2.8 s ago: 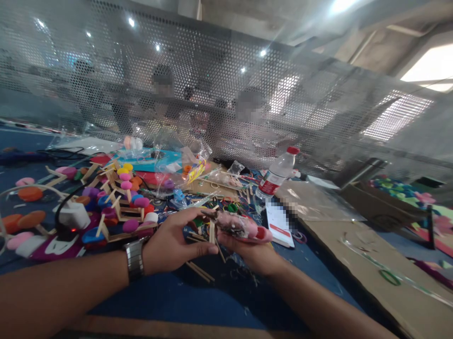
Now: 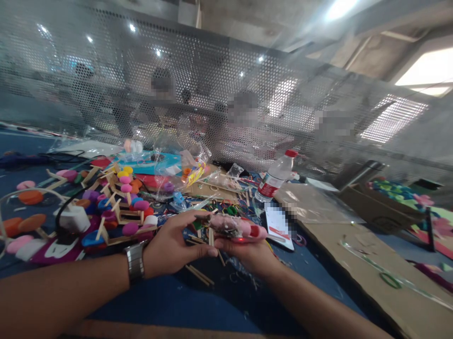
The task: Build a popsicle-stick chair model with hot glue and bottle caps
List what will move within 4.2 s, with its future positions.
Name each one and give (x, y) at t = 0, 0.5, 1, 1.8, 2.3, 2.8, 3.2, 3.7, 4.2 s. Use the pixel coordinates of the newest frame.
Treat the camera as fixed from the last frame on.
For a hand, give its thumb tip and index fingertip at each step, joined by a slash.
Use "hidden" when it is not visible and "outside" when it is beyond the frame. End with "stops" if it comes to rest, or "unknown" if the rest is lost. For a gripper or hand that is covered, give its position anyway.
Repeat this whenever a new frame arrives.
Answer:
pink hot glue gun: (237, 228) (236, 231) (241, 229) (248, 226) (240, 229) (241, 234) (242, 232) (235, 234) (235, 234)
left hand: (219, 252)/(214, 226) (217, 251)/(212, 214) (216, 244)/(208, 211) (218, 251)/(212, 214) (219, 252)/(213, 216) (220, 250)/(212, 213) (220, 252)/(212, 215) (222, 255)/(212, 220) (222, 257)/(210, 222)

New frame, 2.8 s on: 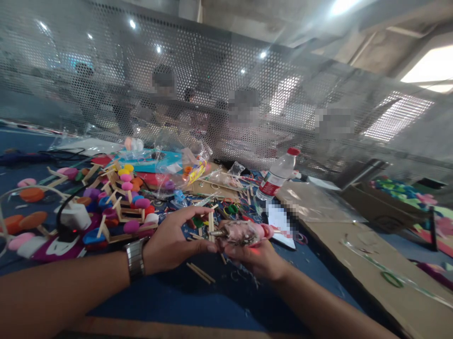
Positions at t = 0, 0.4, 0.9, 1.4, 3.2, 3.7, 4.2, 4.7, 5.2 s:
pink hot glue gun: (243, 233) (244, 230) (237, 232) (237, 232) hidden (252, 203) (249, 211) (245, 220) (243, 222)
small panel of wooden sticks: (211, 226) (211, 228) (212, 233) (211, 234) (210, 223) (206, 215) (205, 214) (207, 219) (207, 221)
left hand: (221, 248)/(213, 211) (221, 250)/(213, 213) (223, 253)/(213, 218) (224, 255)/(211, 220) (216, 237)/(208, 209) (210, 227)/(206, 201) (212, 230)/(205, 199) (214, 238)/(209, 202) (213, 241)/(212, 203)
right hand: (225, 248)/(218, 244) (223, 246)/(219, 240) (213, 250)/(214, 244) (213, 247)/(213, 242) unknown

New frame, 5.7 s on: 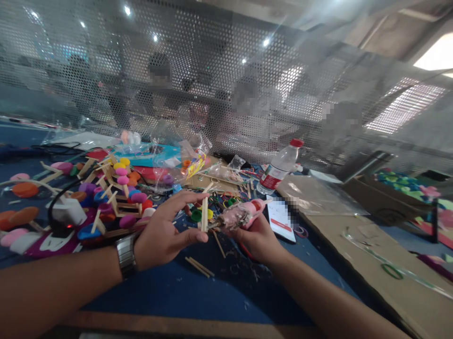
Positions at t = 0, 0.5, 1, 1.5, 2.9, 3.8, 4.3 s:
left hand: (209, 236)/(208, 196) (211, 240)/(210, 198) (212, 241)/(211, 197) (212, 242)/(211, 198) (213, 247)/(212, 200) stops
right hand: (219, 233)/(224, 221) (220, 232)/(226, 223) (220, 232)/(229, 220) (221, 231)/(228, 220) (223, 227)/(230, 218) (227, 226)/(232, 218) (229, 225)/(232, 217)

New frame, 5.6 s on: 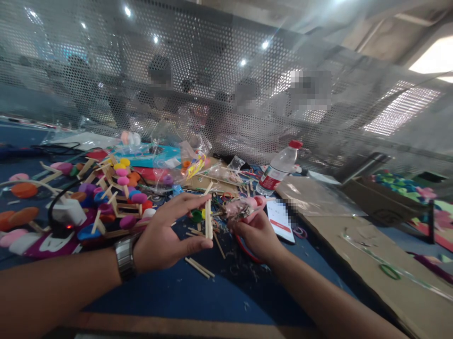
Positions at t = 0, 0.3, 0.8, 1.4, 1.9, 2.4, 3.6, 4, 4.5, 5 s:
pink hot glue gun: (243, 209) (244, 209) (244, 208) (245, 207) (245, 206) (245, 205) (255, 198) (251, 204) (247, 208) (255, 203)
small panel of wooden sticks: (209, 219) (209, 220) (209, 220) (210, 222) (210, 224) (211, 226) (211, 224) (217, 236) (219, 238) (214, 226)
left hand: (214, 246)/(212, 197) (213, 247)/(212, 198) (214, 248)/(213, 197) (215, 249)/(214, 197) (216, 252)/(215, 197) (216, 254)/(216, 197) (212, 247)/(214, 200) (217, 259)/(221, 212) (222, 265)/(229, 216) (215, 248)/(218, 203)
right hand: (228, 222)/(233, 215) (229, 221)/(234, 215) (229, 220)/(235, 215) (230, 218)/(235, 215) (230, 219)/(242, 221) (230, 218)/(239, 218) (224, 218)/(236, 205) (217, 226)/(226, 210) (217, 232)/(222, 200) (223, 225)/(225, 201)

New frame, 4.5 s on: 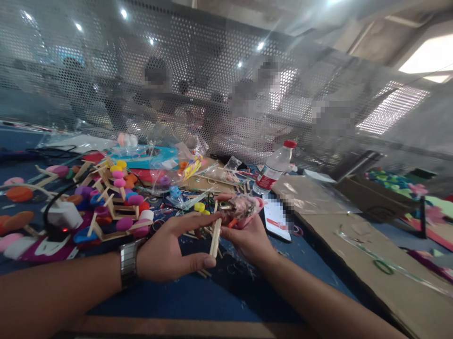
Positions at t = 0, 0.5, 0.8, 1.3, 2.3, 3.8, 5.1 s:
pink hot glue gun: (243, 208) (250, 202) (248, 209) (246, 213) (246, 218) stops
small panel of wooden sticks: (215, 238) (210, 226) (210, 223) (209, 220) (211, 222) stops
short wooden stick: hidden (221, 209) (218, 216) (216, 218) (215, 221) stops
left hand: (218, 264)/(225, 216) (211, 248)/(214, 204) (212, 245)/(216, 202) (211, 242)/(214, 201) (214, 244)/(214, 201) (215, 246)/(214, 205) (214, 245)/(215, 206)
right hand: (213, 232)/(218, 200) (219, 225)/(221, 202) (218, 233)/(223, 196) (217, 238)/(220, 197) (214, 246)/(220, 197) stops

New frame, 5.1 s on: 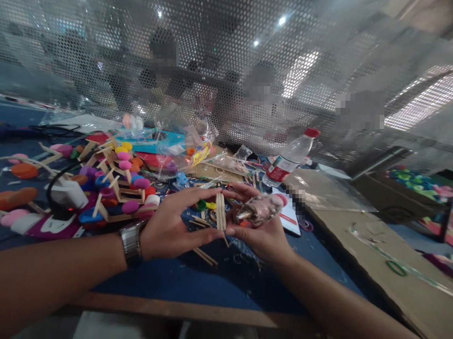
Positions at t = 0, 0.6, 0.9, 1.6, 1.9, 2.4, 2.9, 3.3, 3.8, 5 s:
pink hot glue gun: (261, 210) (259, 209) (257, 209) (259, 208) (257, 208) (256, 207) (262, 188) (265, 180) (257, 184) (250, 199)
small panel of wooden sticks: (219, 212) (218, 213) (218, 213) (218, 212) (218, 213) (218, 211) (215, 210) (207, 208) (210, 207) (220, 213)
short wooden stick: (224, 212) (223, 212) (222, 212) (223, 212) (223, 213) (222, 211) (218, 210) (209, 209) (213, 207) (223, 213)
left hand: (222, 233)/(226, 193) (221, 233)/(223, 193) (220, 232)/(223, 192) (220, 233)/(222, 193) (220, 233)/(224, 194) (218, 230)/(223, 191) (216, 222)/(219, 195) (202, 216)/(210, 195) (207, 216)/(213, 194) (222, 229)/(218, 198)
right hand: (224, 231)/(233, 185) (222, 231)/(232, 188) (221, 232)/(232, 187) (224, 230)/(232, 188) (222, 231)/(232, 188) (222, 228)/(231, 186) (228, 206)/(239, 200) (237, 193)/(242, 192) (229, 200)/(234, 198) (219, 219)/(229, 211)

